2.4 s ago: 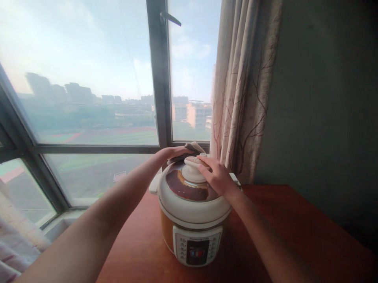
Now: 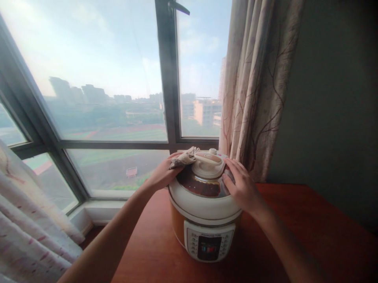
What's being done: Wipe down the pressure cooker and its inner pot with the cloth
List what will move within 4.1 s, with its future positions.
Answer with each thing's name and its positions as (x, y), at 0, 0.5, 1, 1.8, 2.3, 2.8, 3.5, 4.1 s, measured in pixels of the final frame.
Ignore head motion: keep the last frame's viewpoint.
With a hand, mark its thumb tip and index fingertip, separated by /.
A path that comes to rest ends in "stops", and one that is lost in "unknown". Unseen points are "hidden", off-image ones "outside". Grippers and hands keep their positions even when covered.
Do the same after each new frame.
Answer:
grey and beige cloth: (185, 158) (202, 148) (200, 146) (173, 182) (175, 160) (176, 167) (178, 179) (191, 187)
left hand: (188, 165)/(192, 155) (206, 153)/(202, 155) (203, 145)/(206, 146) (177, 200)/(177, 175) (180, 164)/(181, 157) unknown

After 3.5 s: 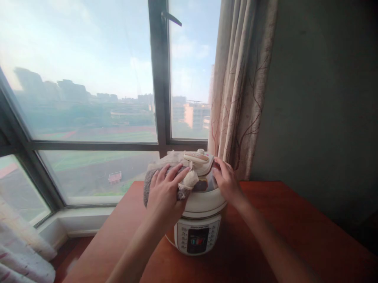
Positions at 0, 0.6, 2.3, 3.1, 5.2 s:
grey and beige cloth: (168, 177) (181, 183) (249, 205) (211, 196) (229, 167)
left hand: (187, 189)/(191, 168) (195, 216)/(209, 182) (255, 219)/(263, 186) (157, 176)/(162, 168) (156, 179)/(160, 172)
right hand: (216, 169)/(213, 159) (217, 169)/(215, 157) (262, 226)/(240, 206) (209, 225)/(195, 191) (225, 163)/(223, 165)

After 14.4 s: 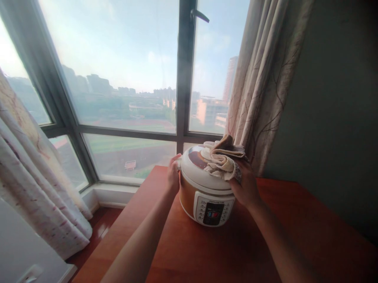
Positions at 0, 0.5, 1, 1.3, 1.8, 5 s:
grey and beige cloth: (224, 160) (223, 210) (210, 206) (216, 183) (258, 179) hidden
right hand: (228, 178)/(223, 160) (216, 245)/(206, 222) (204, 236)/(202, 226) (214, 202)/(211, 177) (256, 175)/(256, 166) unknown

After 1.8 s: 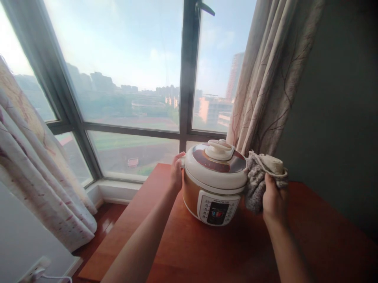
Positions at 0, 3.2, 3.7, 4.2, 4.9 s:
grey and beige cloth: (264, 178) hidden (246, 193) (221, 231) (237, 167)

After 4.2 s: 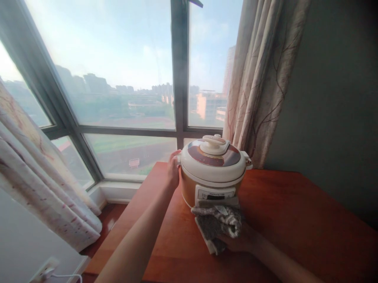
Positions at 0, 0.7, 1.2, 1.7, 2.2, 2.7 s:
grey and beige cloth: (219, 222) (229, 161) (195, 194) (197, 220) (193, 223) (162, 220)
left hand: (178, 156)/(181, 153) (177, 156)/(181, 154) (178, 157)/(179, 153) (172, 162)/(173, 157) (153, 221)/(151, 225) (167, 218)/(166, 210)
right hand: (222, 238)/(213, 229) (225, 173)/(225, 151) (192, 216)/(175, 201) (199, 249)/(186, 228) (191, 208)/(186, 208) (166, 226)/(164, 192)

